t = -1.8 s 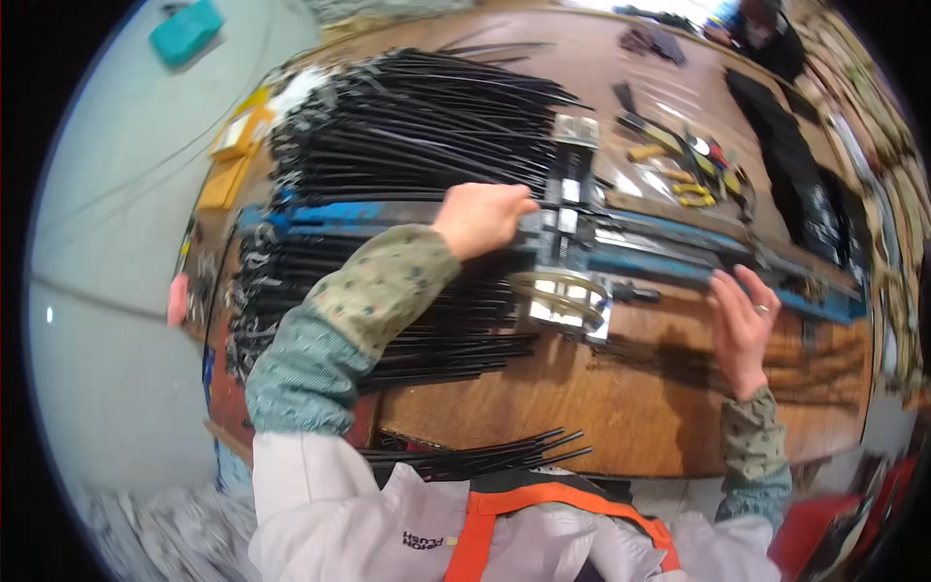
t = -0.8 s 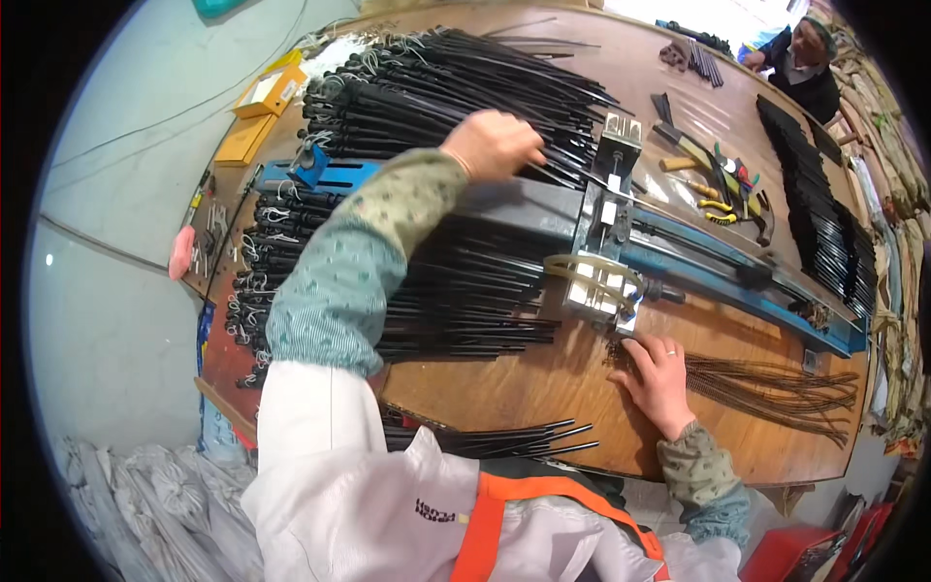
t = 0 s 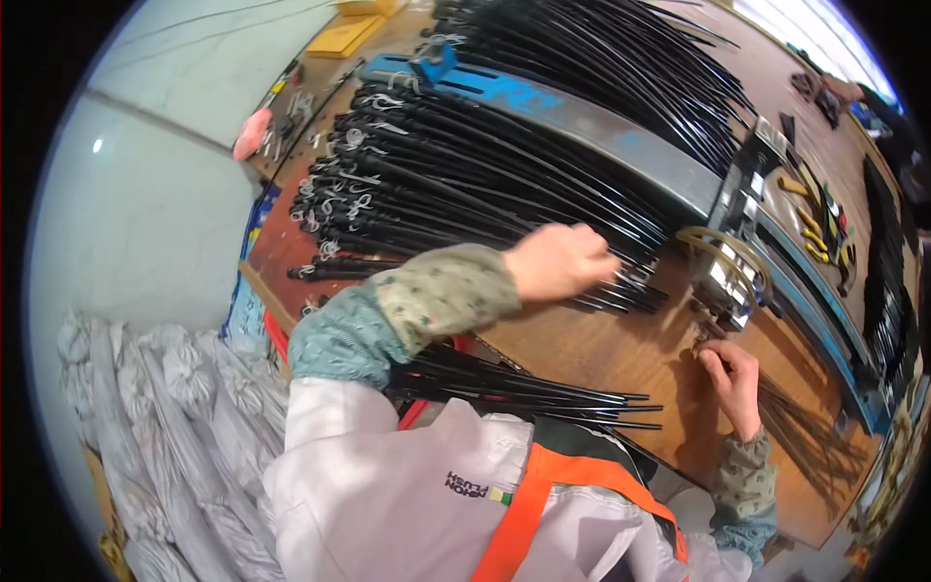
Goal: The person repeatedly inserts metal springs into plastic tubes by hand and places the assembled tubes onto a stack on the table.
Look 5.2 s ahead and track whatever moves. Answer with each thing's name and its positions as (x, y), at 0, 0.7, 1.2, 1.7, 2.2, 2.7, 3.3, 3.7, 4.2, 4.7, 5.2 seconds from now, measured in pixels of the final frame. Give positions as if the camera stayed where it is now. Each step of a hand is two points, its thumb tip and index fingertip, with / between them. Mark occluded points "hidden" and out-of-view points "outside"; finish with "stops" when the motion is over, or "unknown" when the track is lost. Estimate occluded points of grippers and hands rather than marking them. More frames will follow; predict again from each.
black plastic tube: (487, 244) (687, 275) (752, 255) (715, 224) (653, 58) (502, 82) (575, 101) (588, 105) (598, 101) (626, 120) (615, 109)
long metal coil spring: (778, 415) (787, 390) (809, 400) (805, 366) (807, 203) (776, 70) (795, 265) (794, 267) (801, 270) hidden hidden
left hand: (604, 281)/(598, 269) (706, 307)/(754, 317) (758, 290)/(781, 293) (733, 266)/(769, 271) (660, 63)/(682, 43) (535, 84)/(548, 61) (655, 155)/(669, 144) (702, 176)/(688, 165) (706, 184)/(699, 168) (702, 174)/(687, 166) (711, 178)/(700, 171)
right hand: (703, 356)/(706, 351) (771, 365)/(804, 352) (797, 345)/(836, 330) (788, 344)/(802, 332) (813, 332)/(818, 321) (724, 172)/(724, 170) (855, 332)/(857, 331) (852, 341)/(855, 341) (848, 347)/(854, 334) (769, 328)/(783, 308) (758, 334)/(769, 320)

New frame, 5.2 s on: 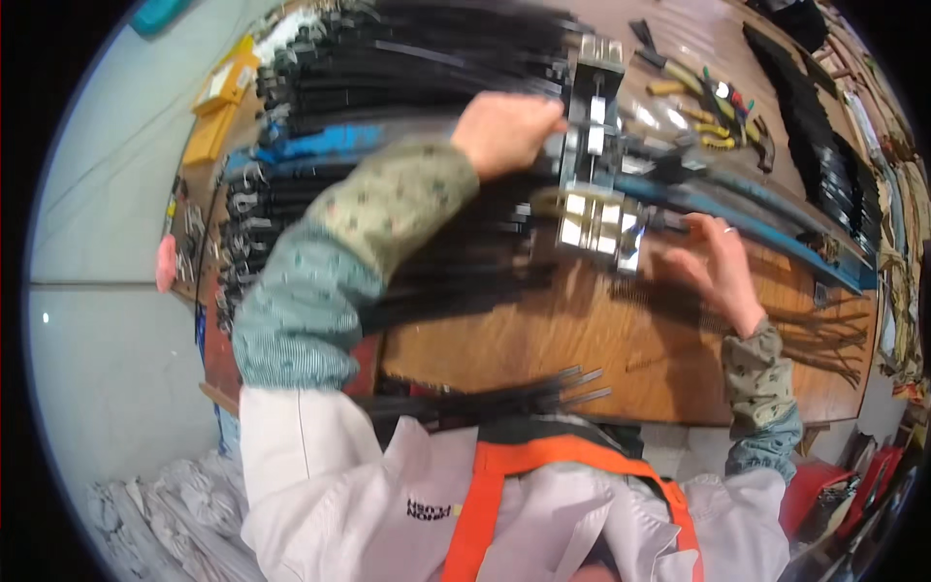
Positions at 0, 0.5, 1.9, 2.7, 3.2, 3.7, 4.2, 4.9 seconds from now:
black plastic tube: hidden (381, 282) (593, 151) (431, 122) (311, 143) (308, 155) (414, 115) (446, 116)
long metal coil spring: hidden hidden (752, 247) (694, 185) outside outside (712, 168) hidden
left hand: (557, 127)/(542, 127) (452, 277)/(435, 272) (634, 180)/(679, 159) (482, 123)/(498, 97) (350, 128)/(343, 108) (350, 140)/(347, 121) (549, 132)/(533, 126) (552, 127)/(532, 129)
right hand: (678, 259)/(686, 239) (648, 316)/(641, 306) (767, 239)/(788, 222) (741, 228)/(748, 209) (577, 110)/(578, 102) (590, 119)/(594, 116) (796, 215)/(800, 215) (707, 248)/(714, 223)

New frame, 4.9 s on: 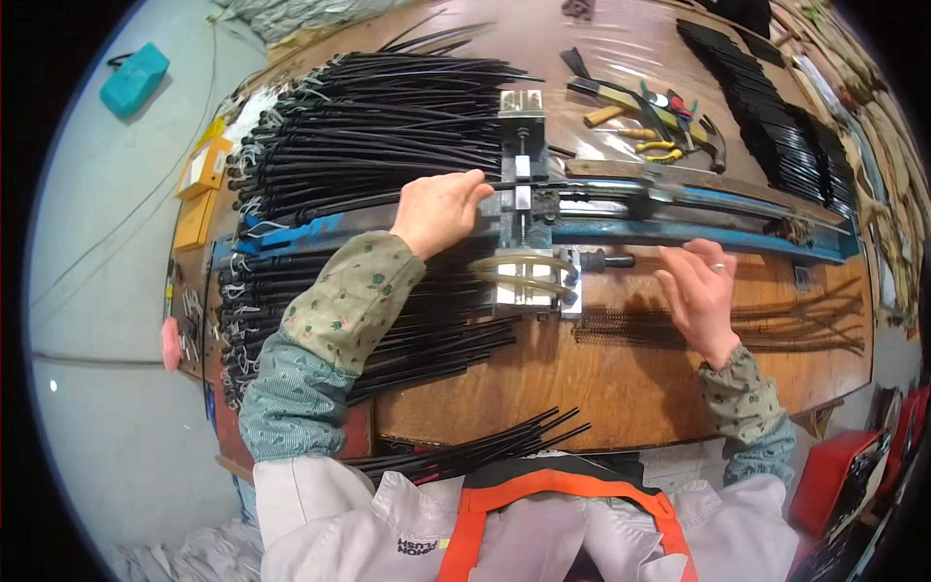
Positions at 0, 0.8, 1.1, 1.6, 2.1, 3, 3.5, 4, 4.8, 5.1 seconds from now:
black plastic tube: (393, 199) (395, 175) hidden hidden hidden hidden hidden hidden hidden hidden
black plastic tube: hidden hidden hidden hidden (401, 407) (542, 328) (651, 246) (649, 252) (439, 152) (309, 188)
long metal coil spring: hidden hidden hidden hidden (700, 352) (737, 317) (797, 297) (797, 315) (682, 188) (606, 12)
small bunch of black tubes: (451, 455) (451, 455) (451, 455) (405, 436) (430, 419) stops
left hand: (491, 191)/(474, 196) (472, 168)/(466, 162) (432, 311)/(426, 295) (502, 406)/(494, 397) (473, 389)/(466, 388) (583, 325)/(616, 306) (678, 258)/(722, 247) (680, 282)/(702, 268) (485, 158)/(497, 127) (351, 163)/(347, 133)
right hand: (662, 274)/(664, 248) (610, 348)/(623, 316) (612, 336)/(616, 325) (622, 325)/(621, 315) (605, 353)/(601, 336) (720, 309)/(736, 284) (802, 289)/(814, 280) (766, 282)/(794, 259) (739, 270)/(743, 258) (557, 176)/(555, 171)

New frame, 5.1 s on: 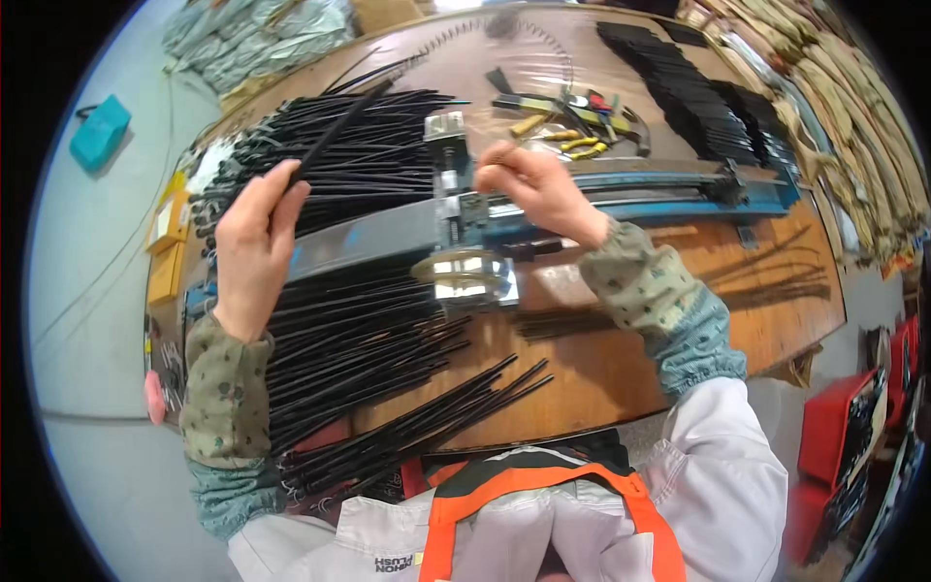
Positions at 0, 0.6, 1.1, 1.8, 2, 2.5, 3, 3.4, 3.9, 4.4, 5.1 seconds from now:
black plastic tube: (266, 211) (249, 282) (291, 245) (325, 231) (328, 231) (332, 231) (333, 229) (301, 185) hidden hidden hidden
black plastic tube: hidden hidden hidden hidden hidden hidden hidden hidden hidden (326, 378) (392, 393)
long metal coil spring: (502, 25) (390, 79) (577, 178) (590, 179) hidden hidden hidden hidden hidden hidden hidden
left hand: (299, 187)/(294, 162) (269, 268)/(263, 245) (364, 232)/(375, 213) (428, 213)/(422, 204) (423, 215)/(415, 209) (429, 210)/(413, 217) (438, 213)/(419, 218) (342, 190)/(339, 172) (386, 352)/(379, 349) (439, 337)/(423, 329) (502, 363)/(486, 357)
right hand: (478, 177)/(478, 174) (404, 208)/(407, 202) (673, 172)/(673, 169) (673, 181)/(676, 177) (626, 203)/(619, 177) (555, 261)/(553, 240) (550, 297)/(552, 266) (573, 320)/(572, 313) (541, 317)/(536, 312) (546, 317)/(546, 313) (556, 342)/(542, 326)

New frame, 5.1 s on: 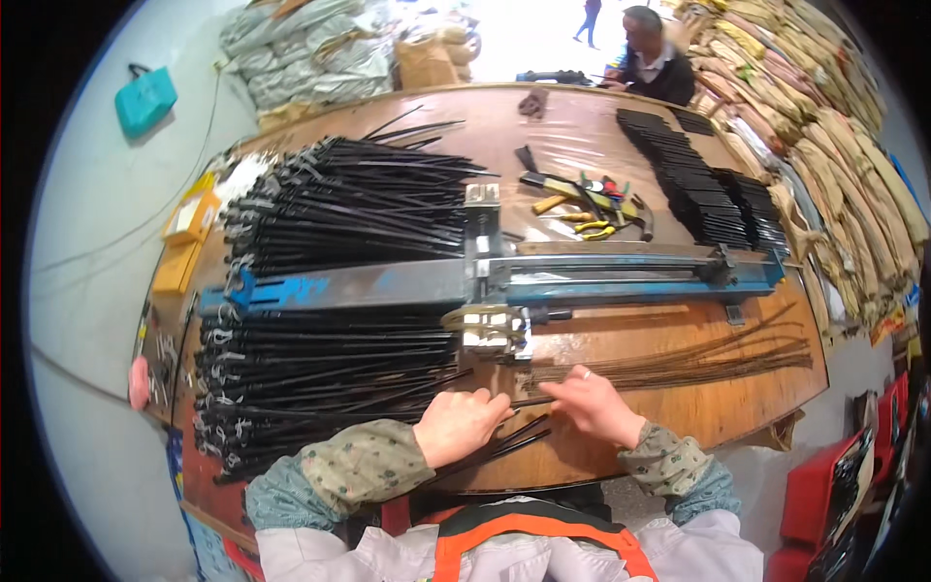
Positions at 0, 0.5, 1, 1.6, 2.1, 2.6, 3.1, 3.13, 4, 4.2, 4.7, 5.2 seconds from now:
black plastic tube: (400, 432) (545, 283) (534, 286) (538, 316) (531, 289) (468, 294) (337, 250) (322, 249) (280, 294) (269, 300) (345, 277) (363, 273)
long metal coil spring: (662, 381) (709, 341) (712, 322) (692, 348) (690, 321) (672, 322) (533, 216) (527, 191) (425, 191) (454, 214) (601, 257) hidden
left hand: (508, 417)/(493, 410) (585, 305)/(619, 289) (586, 314)/(603, 297) (586, 339)/(607, 326) (584, 313)/(603, 299) (532, 316)/(562, 297) (397, 230)/(403, 206) (383, 225)/(386, 201) (311, 279)/(309, 256) (303, 283)/(304, 262) (456, 272)/(446, 267) (451, 274)/(444, 272)
right hand: (558, 403)/(546, 388) (669, 321)/(680, 293) (700, 299)/(706, 289) (753, 309)/(754, 322) (695, 309)/(699, 307) (623, 325)/(619, 304) (629, 299)/(629, 281) (623, 293)/(622, 278) (448, 265)/(448, 264) (541, 241)/(538, 243) (679, 258)/(679, 256) (627, 289)/(619, 264)

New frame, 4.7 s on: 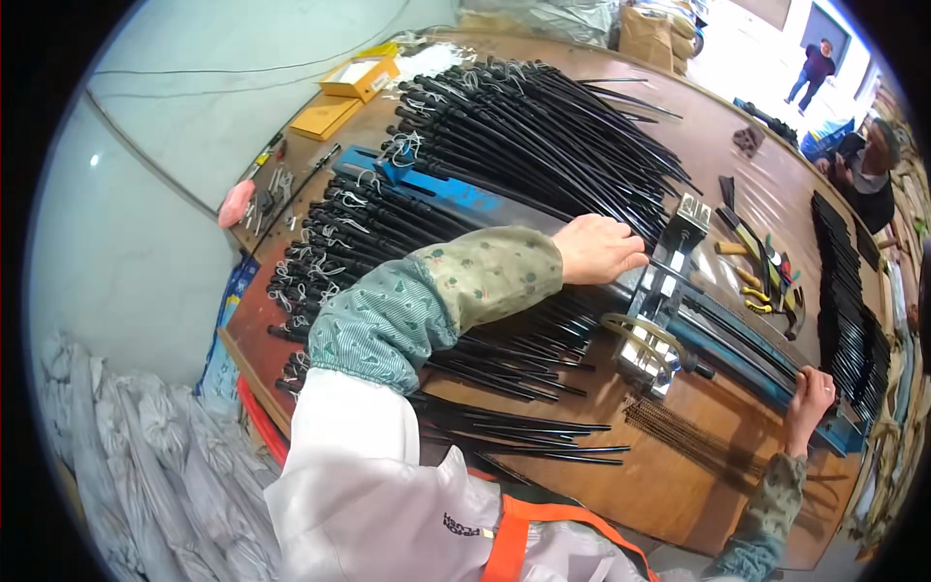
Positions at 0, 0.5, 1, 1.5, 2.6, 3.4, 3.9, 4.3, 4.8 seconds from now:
black plastic tube: (527, 207) (549, 214) (557, 215) (563, 191) hidden hidden hidden hidden hidden
black plastic tube: hidden hidden hidden hidden hidden (496, 361) (519, 382) (687, 320) (690, 296)
long metal coil spring: hidden hidden hidden hidden hidden (746, 480) (744, 493) (772, 420) (773, 416)
left hand: (638, 266)/(630, 254) (631, 264)/(624, 258) (639, 265)/(623, 260) (649, 253)/(636, 241) (557, 278)/(559, 269) (566, 395)/(594, 381) (577, 419)/(602, 410) (701, 347)/(728, 346) (722, 352)/(744, 350)
right hand: (805, 375)/(807, 373) (758, 376)/(768, 352) (695, 377)/(704, 359) (679, 417)/(700, 391) (683, 427)/(679, 407) (648, 431)/(649, 425) (652, 451)/(665, 435) (768, 428)/(797, 417) (778, 411)/(798, 398)

